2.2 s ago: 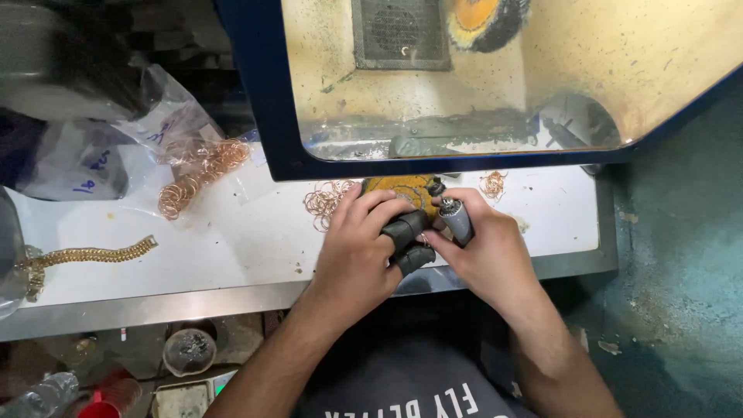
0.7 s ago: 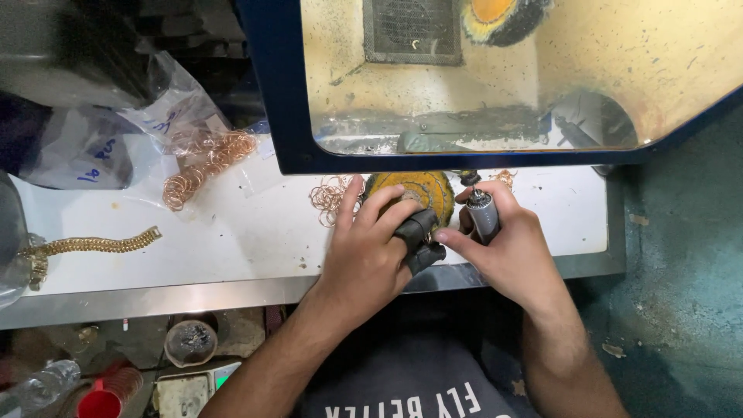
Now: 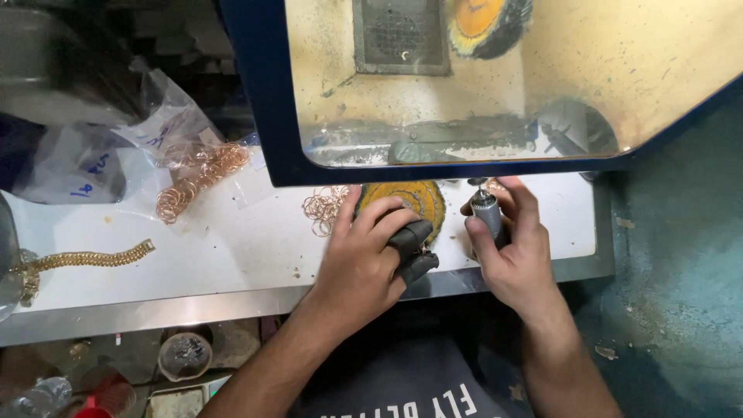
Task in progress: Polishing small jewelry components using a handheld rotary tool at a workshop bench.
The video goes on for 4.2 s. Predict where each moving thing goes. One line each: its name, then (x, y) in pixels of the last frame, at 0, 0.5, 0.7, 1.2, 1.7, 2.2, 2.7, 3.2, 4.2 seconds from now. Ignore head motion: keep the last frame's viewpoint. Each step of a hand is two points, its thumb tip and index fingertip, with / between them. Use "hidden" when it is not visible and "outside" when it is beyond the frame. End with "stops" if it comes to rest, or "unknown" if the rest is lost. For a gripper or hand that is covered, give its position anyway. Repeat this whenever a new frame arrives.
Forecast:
grey handheld rotary tool: (488, 216) (488, 222) (487, 222) (490, 225) (484, 205) (495, 214) (487, 247) (465, 243) (465, 242)
left hand: (420, 253)/(410, 241) (425, 252)/(415, 231) (428, 255)/(417, 228) (412, 260)/(407, 240) (425, 259)/(409, 238) (420, 261)/(401, 251) (429, 259)/(421, 232) (399, 251)/(416, 237) (401, 252)/(415, 242)
right hand: (473, 217)/(501, 173) (481, 227)/(492, 177) (478, 226)/(488, 178) (475, 236)/(489, 206) (470, 209)/(485, 183) (468, 224)/(500, 190) (476, 250)/(488, 227) (446, 248)/(456, 224) (446, 246)/(452, 224)

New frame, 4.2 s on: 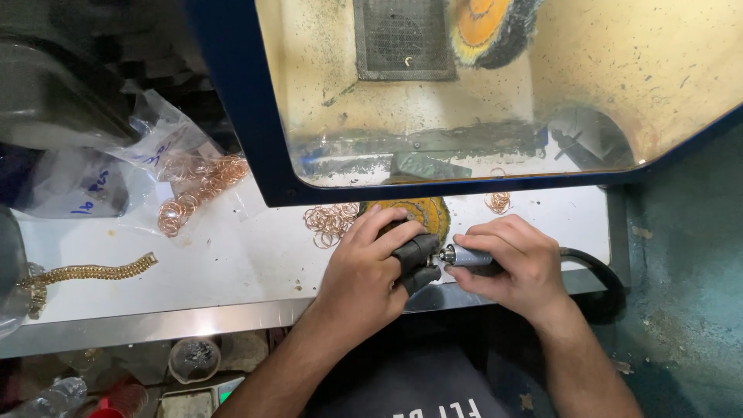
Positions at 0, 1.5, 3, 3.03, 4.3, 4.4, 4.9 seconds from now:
left hand: (403, 267)/(418, 256) (403, 267)/(418, 256) (406, 265)/(419, 256) (405, 265)/(419, 256) (428, 263)/(423, 252) stops

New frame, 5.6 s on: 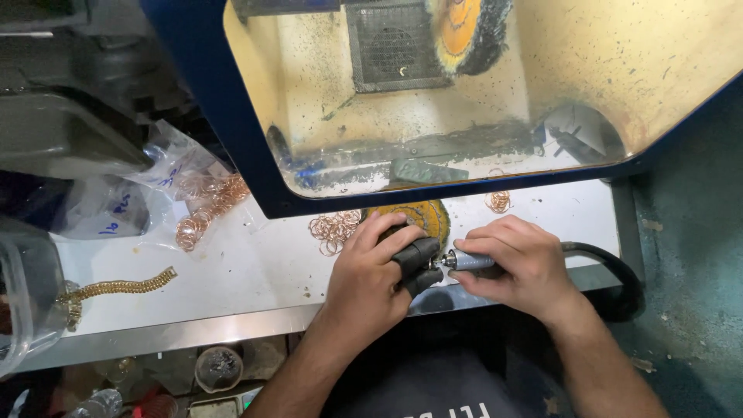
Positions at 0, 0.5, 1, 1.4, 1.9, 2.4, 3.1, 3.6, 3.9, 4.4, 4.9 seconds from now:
grey handheld rotary tool: (470, 261) (472, 261) (490, 257) (517, 239) (518, 242) (521, 243) (532, 242) (563, 233) (563, 219) (554, 207) (558, 192)
left hand: (440, 271)/(430, 249) (438, 273)/(430, 250) (434, 276)/(419, 257) (441, 279)/(417, 246) (440, 280)/(420, 246) (420, 274)/(416, 251) (323, 256)/(312, 213) (339, 252)/(317, 211) (325, 253)/(317, 213) (309, 259)/(306, 227) (314, 263)/(310, 224)
right hand: (453, 266)/(458, 245) (455, 267)/(458, 246) (466, 262)/(481, 239) (499, 237)/(519, 222) (497, 244)/(519, 227) (500, 243)/(520, 223) (511, 243)/(530, 224) (535, 226)/(566, 215) (545, 219)/(570, 189) (539, 215)/(550, 181) (539, 193)/(548, 161)

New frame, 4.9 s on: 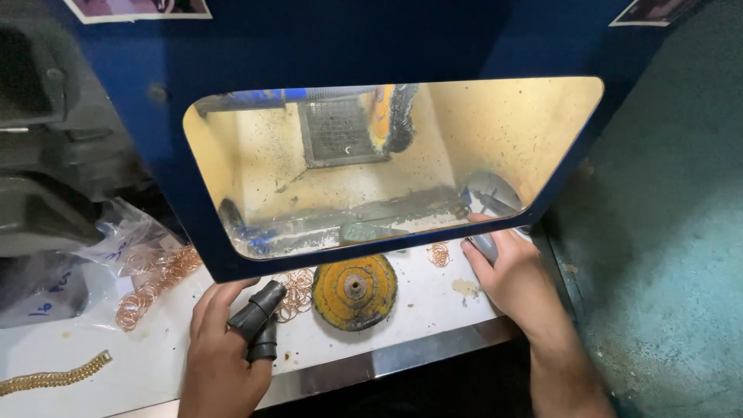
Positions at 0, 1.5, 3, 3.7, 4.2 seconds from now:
grey handheld rotary tool: (483, 244) (468, 223) (418, 271) (414, 275) (384, 311)
left hand: (265, 330)/(260, 290) (280, 326)/(275, 291) (284, 320)/(278, 287) (288, 323)/(276, 295) (287, 323)/(274, 288)
right hand: (468, 246)/(471, 218) (454, 233)/(459, 203) (397, 288)/(413, 281) (387, 300)/(404, 266) (395, 322)/(368, 281)

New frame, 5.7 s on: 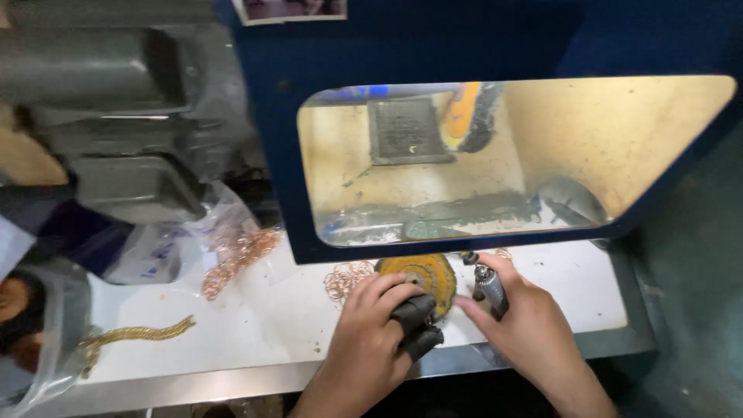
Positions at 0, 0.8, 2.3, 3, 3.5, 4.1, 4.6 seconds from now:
grey handheld rotary tool: (491, 289) (511, 223) (475, 276) (465, 275) (470, 308) (470, 300) (459, 308)
left hand: (436, 336)/(425, 303) (434, 337)/(426, 301) (433, 331)/(417, 307) (436, 331)/(426, 301) (412, 333)/(416, 310) (424, 334)/(421, 305) (417, 328)/(420, 304)
right hand: (459, 307)/(479, 258) (506, 240)/(502, 201) (436, 323)/(473, 266) (437, 325)/(480, 286) (437, 325)/(442, 294) (444, 315)/(454, 276) (442, 321)/(449, 284)

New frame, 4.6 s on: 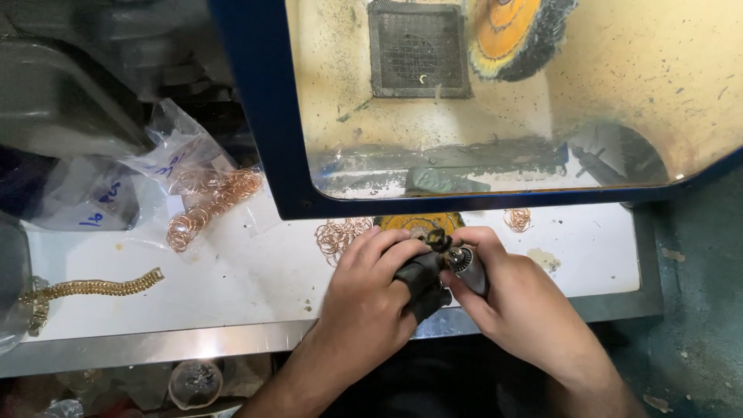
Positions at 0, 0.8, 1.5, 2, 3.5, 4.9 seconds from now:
grey handheld rotary tool: (468, 269) (484, 254) (496, 267) (491, 255) (520, 250) (483, 280)
small copper ring: (442, 269) (433, 286) (436, 283) (437, 282) (442, 282) (444, 278)
left hand: (421, 291)/(427, 265) (422, 296)/(428, 263) (411, 304)/(424, 267) (411, 302)/(424, 269) (445, 295)/(445, 261) (440, 288)/(442, 259)
right hand: (448, 282)/(459, 242) (437, 289)/(468, 230) (457, 291)/(490, 219) (449, 287)/(498, 220) (515, 256)/(525, 232) (463, 289)/(474, 263)

